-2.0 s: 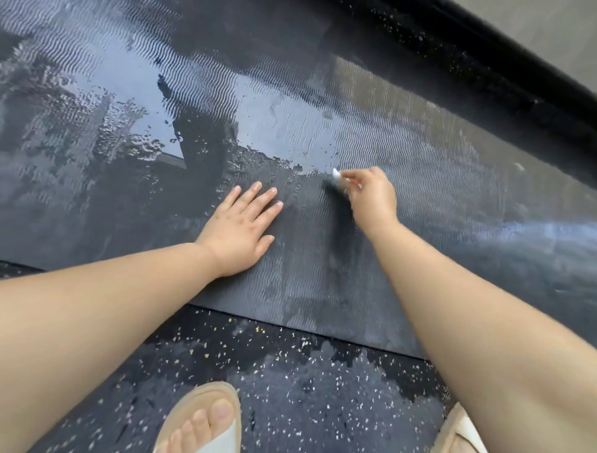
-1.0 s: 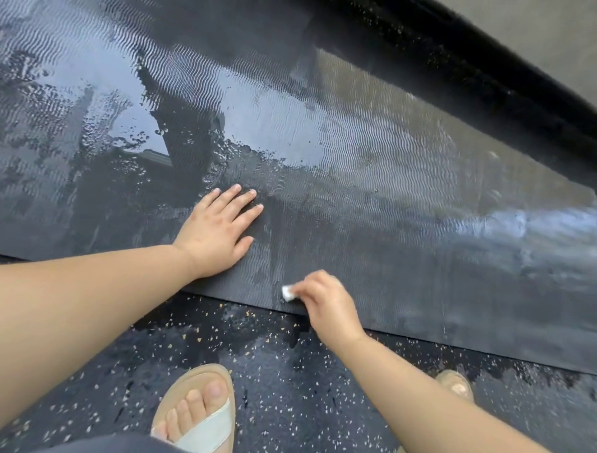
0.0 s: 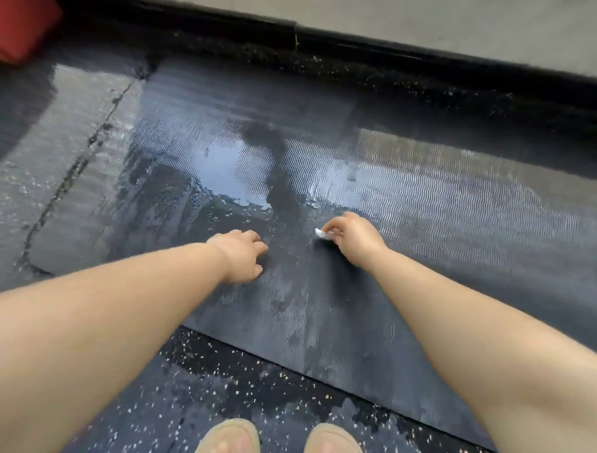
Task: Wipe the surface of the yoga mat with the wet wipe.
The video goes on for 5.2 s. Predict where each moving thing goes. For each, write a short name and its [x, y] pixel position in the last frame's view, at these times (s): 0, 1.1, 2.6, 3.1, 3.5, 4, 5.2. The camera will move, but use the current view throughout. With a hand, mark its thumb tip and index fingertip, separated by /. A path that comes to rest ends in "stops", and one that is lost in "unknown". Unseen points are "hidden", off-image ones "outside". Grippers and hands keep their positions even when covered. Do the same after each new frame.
white wet wipe: [324, 234] [317, 231] [284, 240] [310, 189] [287, 265] [316, 143] [347, 89]
left hand: [263, 265]/[268, 244] [257, 303]/[259, 273] [245, 304]/[249, 283] [255, 275]/[256, 254] [279, 180]/[273, 159] [277, 179]/[271, 163] [278, 181]/[273, 170]
right hand: [331, 232]/[322, 229] [319, 234]/[320, 230] [294, 240]/[287, 239] [315, 187]/[311, 184] [307, 266]/[290, 261] [319, 143]/[320, 142] [346, 82]/[350, 86]

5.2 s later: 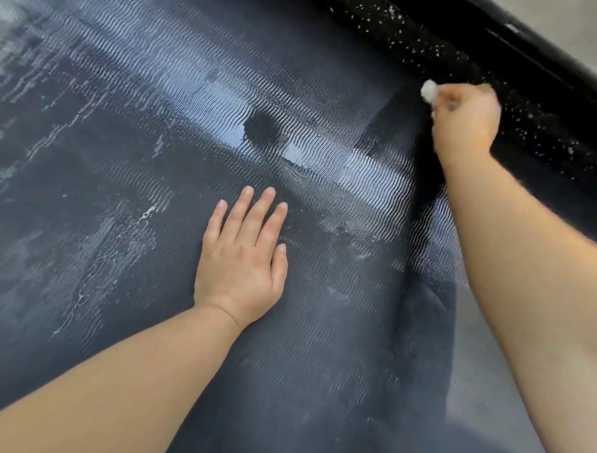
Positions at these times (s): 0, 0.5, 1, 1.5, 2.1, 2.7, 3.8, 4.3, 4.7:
white wet wipe: [430, 92] [370, 180] [332, 215] [370, 124] [308, 234] [393, 57] [293, 162] [249, 238] [298, 160]
left hand: [280, 240]/[274, 205] [281, 240]/[275, 205] [280, 240]/[274, 205] [286, 242]/[277, 206] [255, 162]/[247, 121] [255, 163]/[243, 131] [254, 161]/[246, 130] [253, 162]/[247, 127] [255, 165]/[249, 121]
right hand: [436, 81]/[434, 86] [376, 177]/[367, 174] [345, 224]/[338, 215] [373, 121]/[372, 121] [317, 245]/[316, 237] [406, 54]/[395, 65] [300, 161]/[296, 157] [263, 236]/[252, 232] [304, 162]/[300, 157]

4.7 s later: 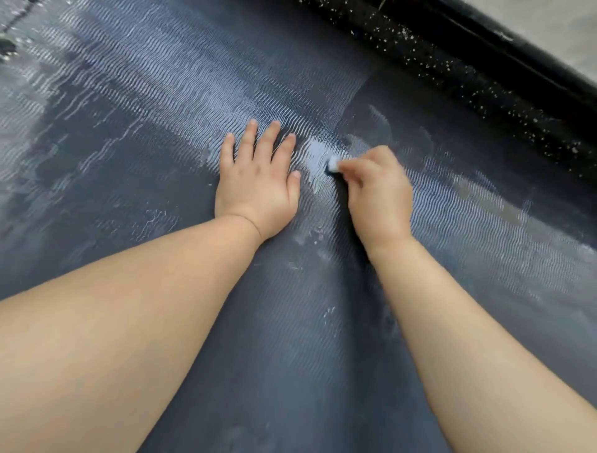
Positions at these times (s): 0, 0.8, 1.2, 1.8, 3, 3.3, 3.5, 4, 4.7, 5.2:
white wet wipe: [334, 164] [297, 271] [296, 355] outside outside outside outside [283, 348] outside [200, 353]
left hand: [293, 171]/[285, 131] [197, 420]/[197, 362] [195, 407]/[201, 354] [204, 434]/[196, 373] outside/[193, 400] outside/[196, 400] outside/[207, 402] [190, 356]/[230, 307] [167, 368]/[204, 316] [153, 361]/[185, 311]
right hand: [341, 165]/[335, 162] [309, 277]/[299, 269] [325, 367]/[301, 358] outside outside outside outside [290, 354]/[287, 343] outside [220, 376]/[201, 360]

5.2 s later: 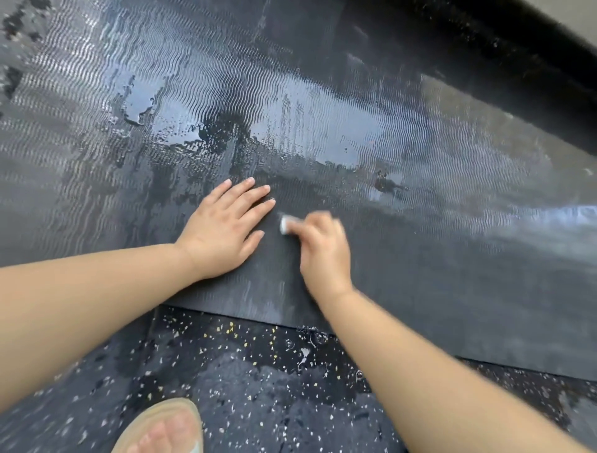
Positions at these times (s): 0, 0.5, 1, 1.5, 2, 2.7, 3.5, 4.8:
white wet wipe: [286, 224] [318, 176] [282, 248] [248, 294] [260, 166] [256, 168] [248, 213] [298, 39]
left hand: [258, 234]/[263, 204] [250, 231]/[256, 204] [241, 230]/[245, 206] [232, 216]/[236, 197] [221, 205]/[228, 184] [209, 197]/[215, 178] [255, 111]/[252, 85] [258, 102]/[246, 88]
right hand: [304, 234]/[288, 229] [330, 183]/[316, 173] [311, 247]/[282, 244] [277, 293]/[252, 300] [273, 175]/[257, 169] [274, 175]/[258, 165] [271, 223]/[250, 215] [306, 38]/[299, 40]

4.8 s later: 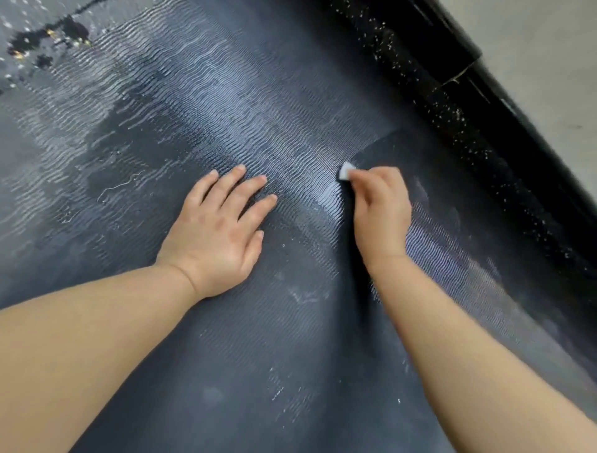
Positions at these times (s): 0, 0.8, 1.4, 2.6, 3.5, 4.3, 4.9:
white wet wipe: [346, 171] [321, 219] [285, 202] [361, 123] [220, 299] [152, 383] outside
left hand: [261, 230]/[262, 199] [259, 228]/[262, 198] [260, 229]/[262, 199] [258, 227]/[258, 197] [245, 220]/[260, 191] [132, 333]/[166, 282] [87, 358]/[131, 307]
right hand: [354, 176]/[347, 172] [329, 218]/[321, 216] [297, 206]/[288, 201] [370, 129]/[361, 123] [239, 306]/[222, 299] [169, 395]/[148, 384] outside

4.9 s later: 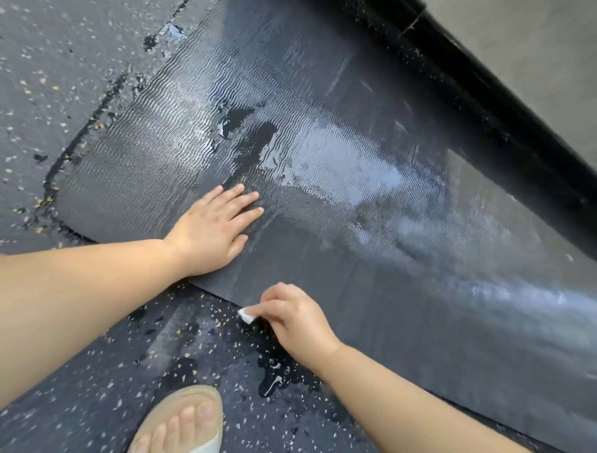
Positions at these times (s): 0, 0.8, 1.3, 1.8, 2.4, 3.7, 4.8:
white wet wipe: [247, 315] [249, 237] [217, 277] [259, 179] [295, 137] [272, 144] [377, 199]
left hand: [250, 232]/[263, 200] [214, 232]/[222, 210] [203, 218]/[204, 199] [197, 221]/[202, 200] [194, 221]/[200, 201] [170, 221]/[171, 200] [338, 162]/[327, 146]
right hand: [269, 310]/[249, 311] [262, 240]/[250, 235] [235, 279]/[218, 278] [270, 189]/[258, 181] [298, 137]/[295, 135] [278, 145]/[269, 140] [375, 196]/[383, 185]

